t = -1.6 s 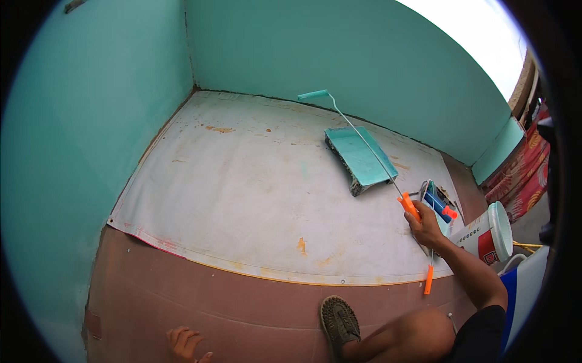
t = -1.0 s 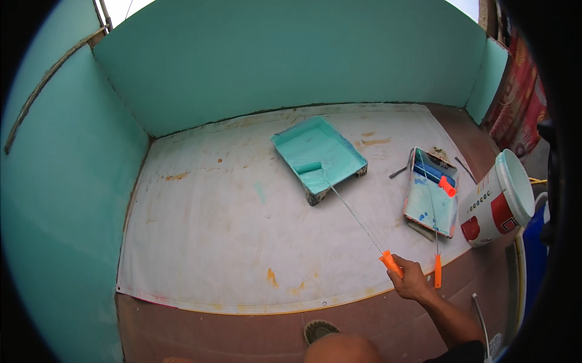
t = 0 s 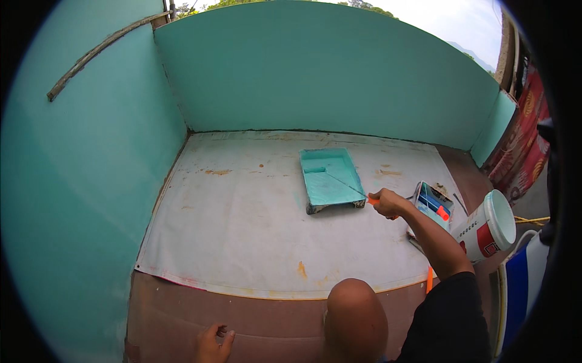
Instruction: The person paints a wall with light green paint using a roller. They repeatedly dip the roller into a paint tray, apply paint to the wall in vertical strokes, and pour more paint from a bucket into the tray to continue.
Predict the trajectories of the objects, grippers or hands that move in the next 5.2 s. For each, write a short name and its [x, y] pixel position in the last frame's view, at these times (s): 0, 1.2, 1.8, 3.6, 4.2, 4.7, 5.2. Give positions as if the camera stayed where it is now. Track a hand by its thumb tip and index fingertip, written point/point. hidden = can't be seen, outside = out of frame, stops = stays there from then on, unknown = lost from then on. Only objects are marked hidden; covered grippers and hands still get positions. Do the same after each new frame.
long paint roller with green head and orange handle: [347, 185] [348, 191] [363, 225] [352, 209] [348, 203] [390, 236] [362, 186]
left hand: [233, 335]/[227, 331] [242, 319]/[232, 314] [240, 337]/[233, 330] [242, 328]/[234, 323] [245, 331]/[238, 324] [247, 330]/[241, 323] [253, 332]/[243, 323]
right hand: [379, 206]/[370, 196] [366, 209]/[363, 202] [399, 268]/[395, 252] [358, 252]/[355, 236] [371, 240]/[368, 228] [419, 278]/[415, 262] [389, 210]/[383, 200]

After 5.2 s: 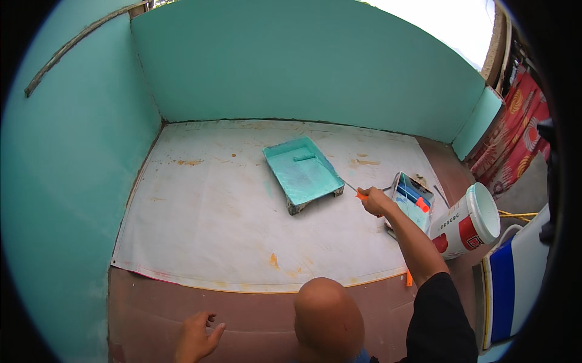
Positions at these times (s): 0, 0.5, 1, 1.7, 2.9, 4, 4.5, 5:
long paint roller with green head and orange handle: [336, 175] [348, 209] [326, 190] [337, 215] stops
white and red paint bucket: [467, 223] [467, 223] [467, 223] [467, 223] [467, 223] [468, 225] [433, 176] [363, 139]
left hand: [224, 328]/[215, 319] [221, 331]/[212, 322] [237, 320]/[224, 312] [216, 339]/[205, 329] [229, 285]/[221, 294] [469, 227]/[453, 227] [444, 173]/[413, 175] [352, 124]/[320, 112]
right hand: [365, 201]/[359, 190] [384, 249]/[378, 233] [361, 227]/[354, 216] [374, 281]/[383, 268] [457, 270]/[441, 288] [488, 235]/[487, 245] [487, 178]/[481, 201] [423, 169]/[410, 174]

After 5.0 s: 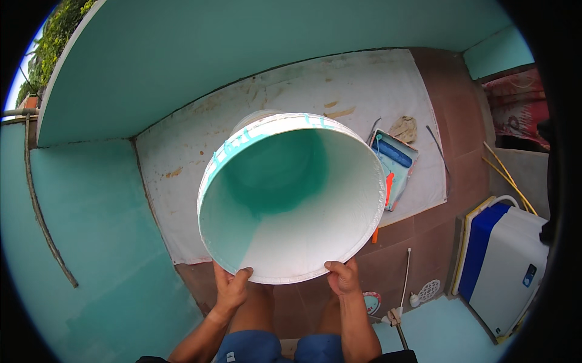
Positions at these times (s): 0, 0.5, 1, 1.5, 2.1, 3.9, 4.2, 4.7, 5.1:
white and red paint bucket: [291, 195] [333, 154] [352, 185] [331, 196] [297, 194] [300, 201] [289, 186] [295, 173] [292, 166]
left hand: [249, 271]/[229, 242] [267, 245]/[248, 206] [295, 252]/[283, 211] [283, 257]/[270, 224] [256, 257]/[242, 226] [271, 235]/[258, 224] [245, 200]/[253, 199] [248, 187]/[264, 191] [244, 180]/[262, 183]
right hand: [327, 265]/[335, 236] [355, 244]/[363, 214] [379, 262]/[388, 235] [361, 260]/[365, 235] [333, 254]/[337, 233] [334, 229]/[336, 228] [302, 196]/[310, 204] [280, 166]/[294, 174] [262, 146]/[278, 157]

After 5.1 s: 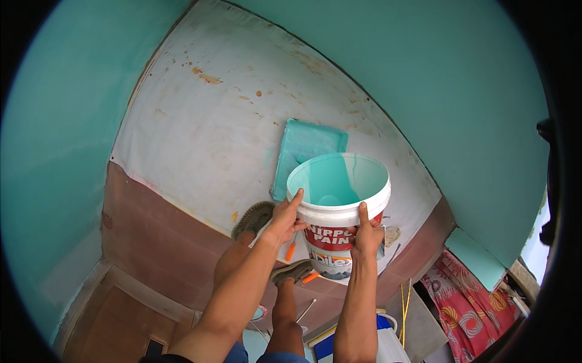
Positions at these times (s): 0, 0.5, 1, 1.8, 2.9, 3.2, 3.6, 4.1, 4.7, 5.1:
white and red paint bucket: [337, 211] [338, 208] [340, 207] [342, 209] [346, 207] [347, 206] [349, 204] [352, 208] [365, 278] [372, 317]
left hand: [302, 191]/[300, 197] [301, 190]/[305, 200] [304, 192]/[310, 198] [308, 192]/[315, 198] [316, 219]/[301, 206] [317, 218]/[296, 206] [317, 222]/[304, 205] [319, 226]/[301, 208] [340, 331]/[314, 305] [278, 319]/[277, 296]
right hand: [362, 203]/[357, 217] [361, 190]/[361, 206] [363, 183]/[365, 199] [366, 186]/[368, 202] [379, 227]/[372, 236] [380, 228]/[373, 236] [380, 233]/[373, 240] [383, 240]/[375, 246] [363, 318]/[365, 305] [346, 350]/[348, 337]

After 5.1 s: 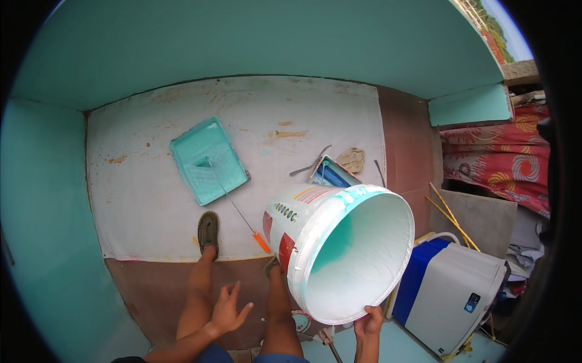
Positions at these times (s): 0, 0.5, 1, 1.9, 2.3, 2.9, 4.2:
long paint roller with green head and orange handle: [235, 205] [235, 205] [235, 205] [239, 198] [220, 207] [213, 210] [207, 220]
white and red paint bucket: [336, 250] [408, 263] [386, 230] stops
left hand: [251, 307]/[236, 283] [224, 299]/[208, 283] [221, 313]/[204, 300] [201, 334]/[185, 325] [212, 336]/[192, 326] [228, 327]/[207, 321] [230, 326]/[209, 320]
right hand: [368, 308]/[367, 291] [404, 308]/[402, 300] [395, 263]/[391, 258] [267, 246]/[276, 239] [262, 255]/[266, 243] [264, 253]/[259, 234] [259, 260]/[254, 242]

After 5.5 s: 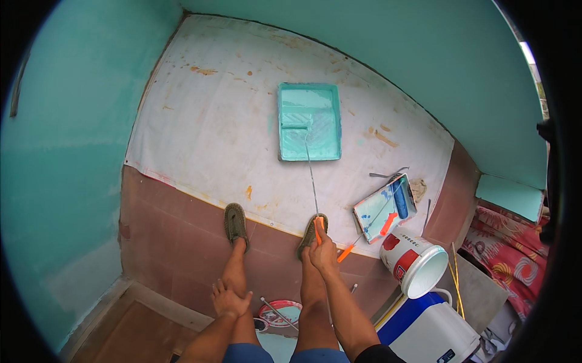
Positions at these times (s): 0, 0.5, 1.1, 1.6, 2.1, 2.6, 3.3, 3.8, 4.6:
long paint roller with green head and orange handle: [311, 174] [310, 175] [324, 180] [325, 183] [319, 186] [326, 176] [333, 150] [85, 191] [60, 311]
right hand: [316, 242]/[318, 219] [314, 241]/[317, 219] [330, 246]/[334, 223] [330, 248]/[332, 224] [320, 250]/[324, 228] [340, 235]/[333, 235] [387, 235]/[368, 231] [284, 274]/[283, 293] [114, 338]/[112, 331]

